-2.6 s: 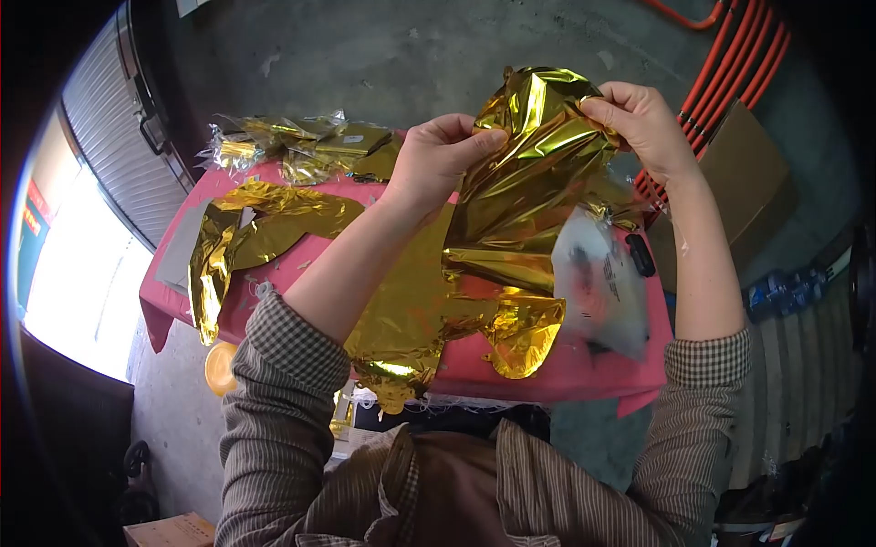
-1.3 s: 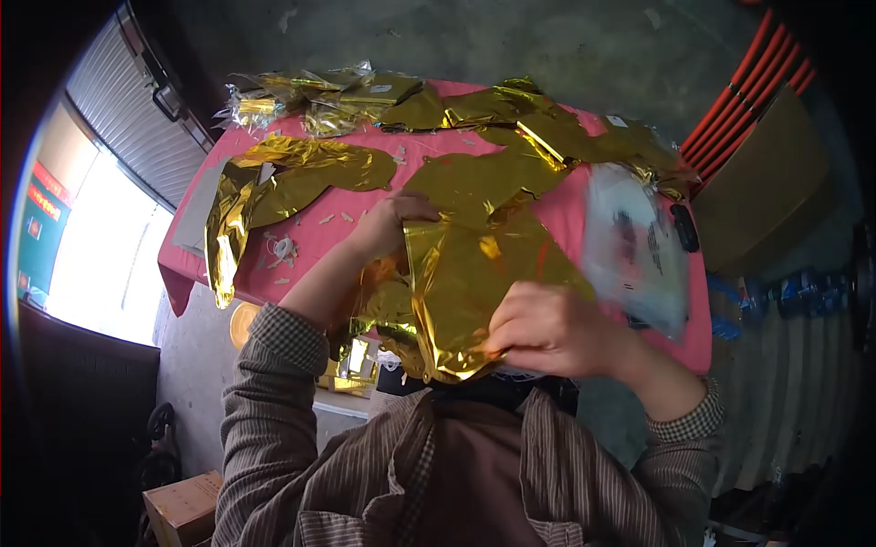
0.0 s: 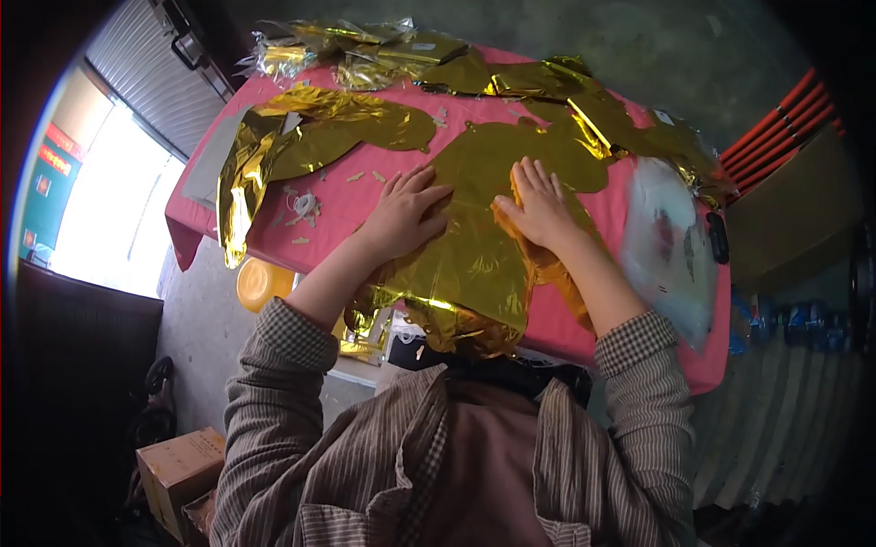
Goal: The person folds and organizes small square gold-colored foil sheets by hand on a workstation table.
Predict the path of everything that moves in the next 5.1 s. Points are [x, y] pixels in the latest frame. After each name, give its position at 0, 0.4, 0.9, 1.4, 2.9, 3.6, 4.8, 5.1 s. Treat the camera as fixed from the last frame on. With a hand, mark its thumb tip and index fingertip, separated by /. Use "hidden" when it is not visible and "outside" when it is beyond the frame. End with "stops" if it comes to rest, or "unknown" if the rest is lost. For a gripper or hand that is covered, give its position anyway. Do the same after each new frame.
gold foil balloon sheet: [479, 232] [474, 234] [477, 231] [469, 232] [477, 229] [482, 226] [506, 215] [505, 217]
left hand: [440, 217]/[445, 186] [434, 231]/[440, 204] [432, 244]/[444, 221] [429, 241]/[434, 225] [443, 237]/[451, 216] [444, 238]/[454, 219] [527, 186]/[529, 166] [528, 187]/[528, 167]
right hand: [499, 199]/[520, 162] [496, 195]/[519, 162] [498, 196]/[522, 162] [487, 194]/[504, 156] [474, 254]/[479, 205] [472, 246]/[478, 199] [573, 258]/[560, 252] [663, 390]/[655, 369]

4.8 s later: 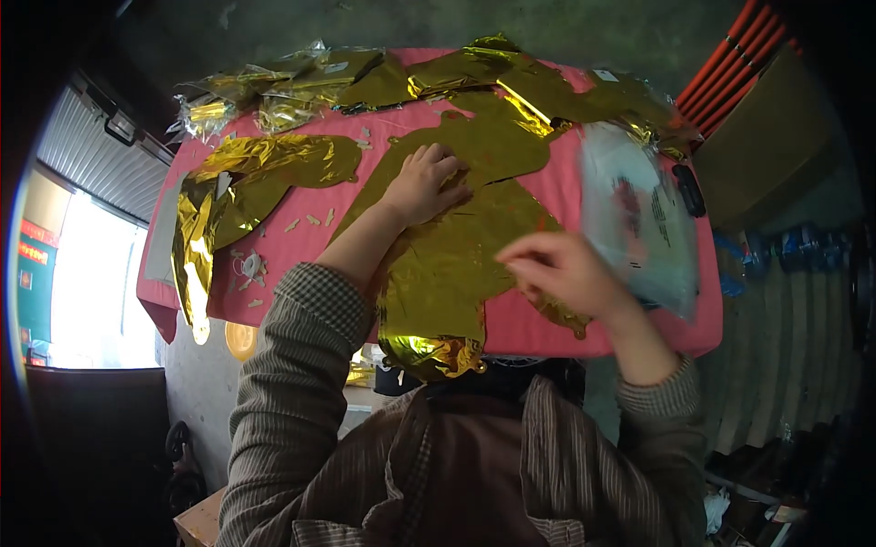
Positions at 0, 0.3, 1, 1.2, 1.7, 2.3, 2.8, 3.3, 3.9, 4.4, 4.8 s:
gold foil balloon sheet: [449, 226] [449, 228] [462, 233] [464, 234] [462, 231] [459, 225] [456, 224] [444, 234] [437, 232] stops
left hand: [464, 190]/[463, 168] [466, 191]/[462, 169] [462, 189]/[462, 165] [464, 190]/[463, 167] [465, 191]/[466, 167] [468, 192]/[473, 170] [467, 193]/[470, 169] [450, 185]/[465, 159] [433, 182]/[447, 167] [434, 179]/[445, 168] [434, 174]/[438, 171]
right hand: [516, 267]/[502, 262] [649, 380]/[637, 358] [599, 338]/[611, 331] [624, 390]/[633, 385] [574, 276]/[579, 254] [534, 212]/[548, 209] [516, 198]/[500, 189] [468, 177]/[466, 173] [437, 141]/[439, 113] [485, 193]/[496, 163] [430, 256]/[458, 202]

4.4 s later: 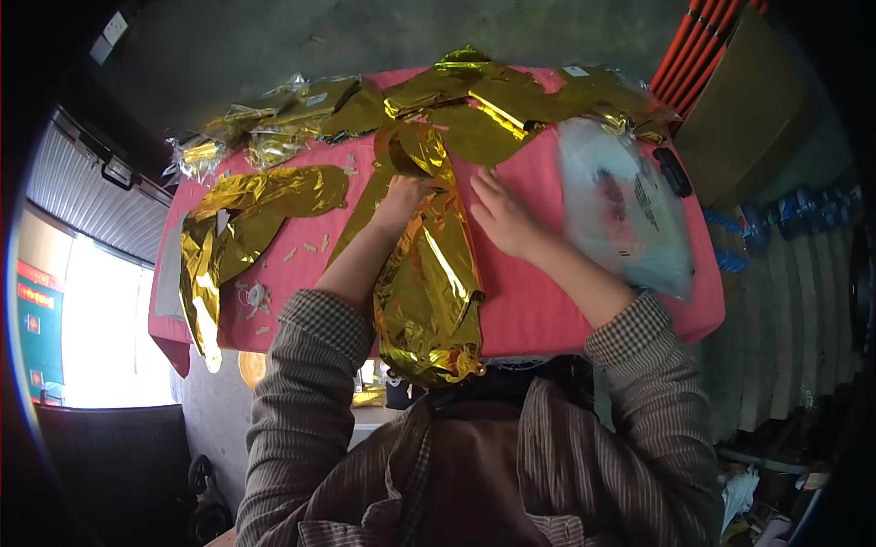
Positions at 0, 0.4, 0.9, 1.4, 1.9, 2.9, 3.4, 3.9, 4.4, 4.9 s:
gold foil balloon sheet: [427, 249] [421, 248] [416, 249] [412, 250] [416, 248] [416, 244] [417, 254] [414, 256] [417, 251] [397, 257]
left hand: [421, 196]/[430, 184] [419, 191]/[423, 188] [418, 180]/[428, 158] [429, 175]/[431, 156] [441, 168]/[440, 142] [435, 157]/[437, 149] [440, 174]/[442, 153] [440, 174]/[443, 152] [418, 152]/[416, 125] [356, 292]/[348, 254]
right hand: [467, 203]/[475, 173] [421, 270]/[442, 215] [418, 285]/[431, 225] [418, 284]/[430, 228] unknown

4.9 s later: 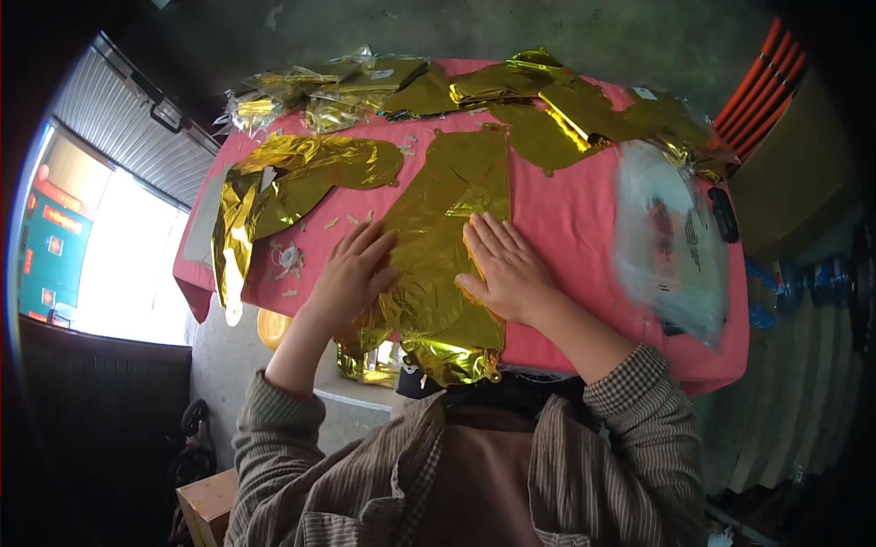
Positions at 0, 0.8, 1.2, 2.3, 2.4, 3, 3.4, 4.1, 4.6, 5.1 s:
gold foil balloon sheet: [441, 246] [435, 264] [460, 253] [461, 260] [461, 263] [456, 267] [456, 268] [452, 266] [459, 262] [469, 203]
left hand: [393, 273]/[392, 233] [360, 333]/[356, 327] [454, 367]/[444, 361] [446, 282]/[444, 227] [448, 285]/[446, 229] [414, 309]/[416, 257] [399, 346]/[408, 303] [413, 278]/[431, 256] [416, 265]/[432, 259] [426, 252]/[426, 242]
right hand: [461, 278]/[473, 225] [455, 287]/[472, 222] [473, 285]/[469, 226] [482, 252]/[483, 204] [483, 253]/[475, 209] [474, 281]/[459, 238] [474, 282]/[459, 239] unknown

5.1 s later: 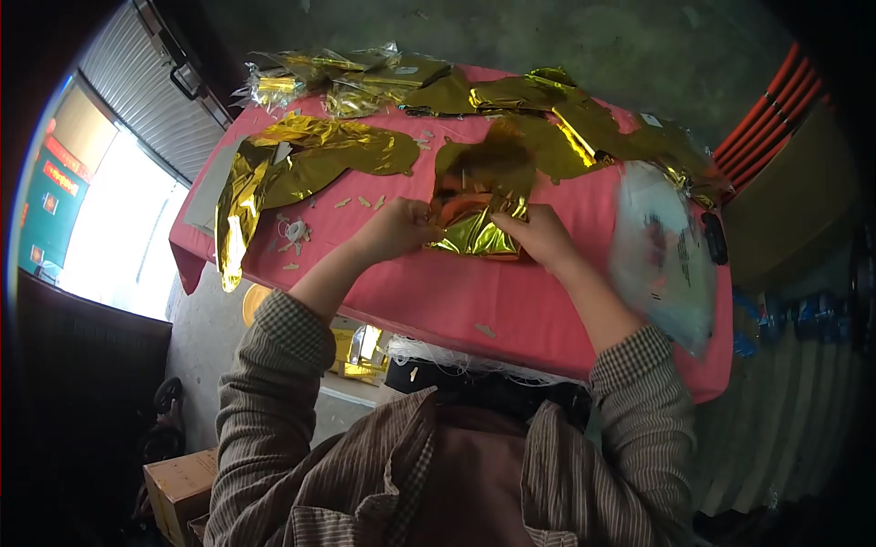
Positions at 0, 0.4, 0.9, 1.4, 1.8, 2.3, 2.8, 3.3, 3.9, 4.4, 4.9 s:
gold foil balloon sheet: [482, 198] [473, 197] [474, 197] [473, 197] [472, 196] [471, 190] [474, 188] [471, 192] [472, 192] [469, 198] [470, 253]
left hand: [435, 241]/[435, 231] [440, 231]/[431, 211] [429, 219]/[419, 197] [454, 247]/[466, 218] unknown
right hand: [495, 220]/[494, 218] [503, 217]/[514, 193] [509, 220]/[520, 190] [506, 221]/[520, 189] [510, 205]/[515, 177] [478, 241]/[485, 200] unknown

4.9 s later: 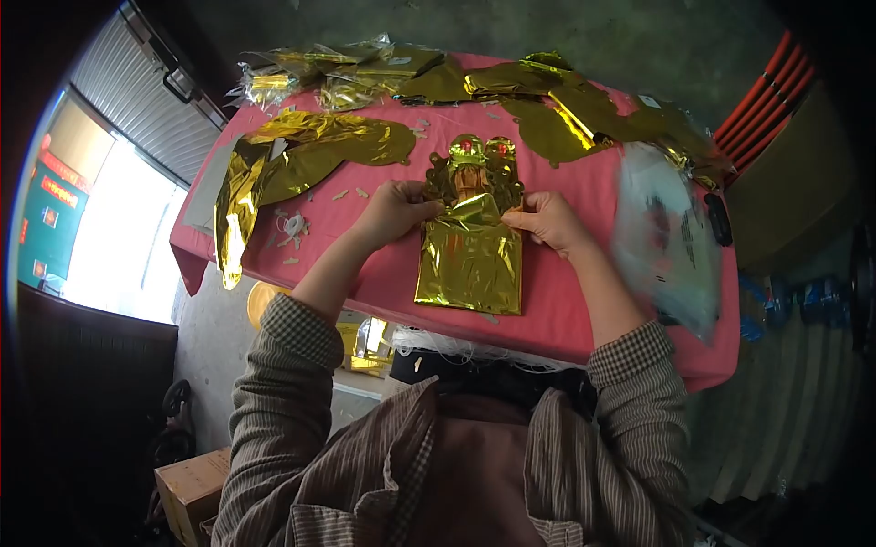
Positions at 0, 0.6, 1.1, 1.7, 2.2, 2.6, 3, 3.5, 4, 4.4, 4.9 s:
gold foil balloon sheet: [469, 239] [476, 270] [475, 270] [478, 270] [477, 268] [478, 248] [479, 244] [479, 243] stops
left hand: [439, 206]/[438, 207] [434, 241]/[445, 233] [442, 287]/[464, 267] [443, 288]/[466, 266] [447, 295]/[466, 254] [435, 246]/[435, 179] [422, 253]/[448, 203] [434, 278]/[464, 240] [459, 227]/[464, 211] [458, 296]/[477, 266] [449, 160]/[436, 143]
right hand: [504, 217]/[504, 218] [519, 242]/[512, 232] [516, 244]/[512, 235] [547, 233]/[524, 206] [543, 256]/[522, 227] [531, 240]/[523, 199] [531, 238]/[535, 191] [523, 293]/[526, 282] stops

